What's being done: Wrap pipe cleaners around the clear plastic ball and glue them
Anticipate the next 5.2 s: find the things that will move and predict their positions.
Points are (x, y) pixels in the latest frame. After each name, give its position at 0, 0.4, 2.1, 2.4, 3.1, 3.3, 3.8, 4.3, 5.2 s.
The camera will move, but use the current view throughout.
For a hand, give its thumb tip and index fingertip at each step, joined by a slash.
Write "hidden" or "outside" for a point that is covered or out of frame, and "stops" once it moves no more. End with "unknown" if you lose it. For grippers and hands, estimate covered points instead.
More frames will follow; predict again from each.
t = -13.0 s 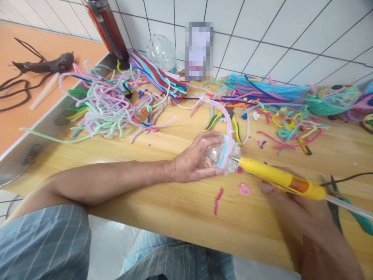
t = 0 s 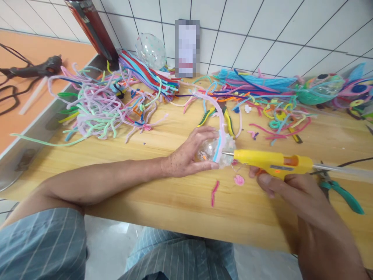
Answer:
yellow hot glue gun: (272, 163) (269, 163) hidden (366, 155) (350, 160) stops
long pale pink pipe cleaners: (220, 112) (222, 112) (211, 113) (213, 113) (226, 113) (247, 116) (262, 119) (267, 124) (263, 126)
left hand: (216, 172)/(221, 138) (217, 173)/(222, 139) (212, 162)/(216, 135) (211, 162)/(216, 136) (219, 169)/(222, 138) (220, 169)/(224, 138) (219, 166)/(223, 138) (218, 165)/(223, 137) (217, 163)/(221, 138)

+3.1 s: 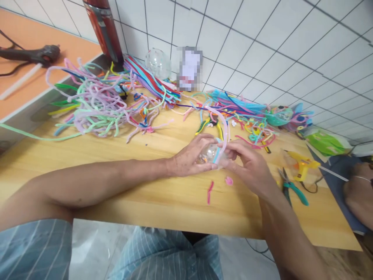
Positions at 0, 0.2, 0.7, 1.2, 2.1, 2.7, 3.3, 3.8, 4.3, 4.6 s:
long pale pink pipe cleaners: (225, 124) (240, 129) (250, 132) (253, 135) (250, 137) (251, 136) (250, 136) (250, 137) (239, 135) (232, 134)
right hand: (221, 159)/(220, 150) (218, 157)/(219, 156) (217, 154)/(219, 155) (219, 152)/(219, 153) (218, 152)/(218, 152) (217, 152)/(217, 152) (218, 151)/(218, 151) (219, 152)/(218, 152) (222, 154)/(220, 158) (222, 153)/(223, 159)

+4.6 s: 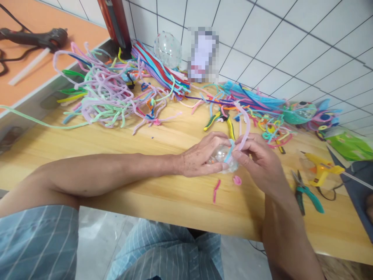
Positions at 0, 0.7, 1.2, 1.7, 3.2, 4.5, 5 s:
long pale pink pipe cleaners: (247, 131) (247, 132) (246, 132) (243, 135) (246, 138) (242, 144) (239, 139)
left hand: (226, 170)/(234, 148) (226, 172)/(235, 151) (223, 174)/(233, 148) (228, 170)/(231, 148) (224, 172)/(236, 149) (223, 179)/(235, 147) (223, 175)/(234, 147)
right hand: (233, 151)/(235, 157) (231, 152)/(234, 154) (231, 152)/(234, 154) (230, 154)/(233, 155) (230, 154)/(233, 156) (224, 156)/(228, 155) (224, 156)/(230, 154)

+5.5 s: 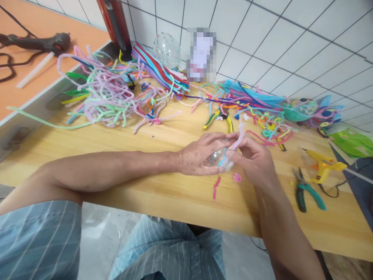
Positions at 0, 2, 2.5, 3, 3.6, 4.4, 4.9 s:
clear plastic ball with pipe cleaner stripes: (220, 157) (221, 153) (218, 154) (221, 153) (221, 149) stops
yellow hot glue gun: (326, 164) (326, 164) (326, 164) (326, 153) (275, 166) (269, 166) (269, 166)
long pale pink pipe cleaners: (240, 138) (221, 140) (217, 145) (224, 149) (225, 145) stops
left hand: (222, 173)/(234, 144) (219, 165)/(228, 145) (219, 166)/(228, 150) (220, 168)/(231, 148) (220, 165)/(230, 143) stops

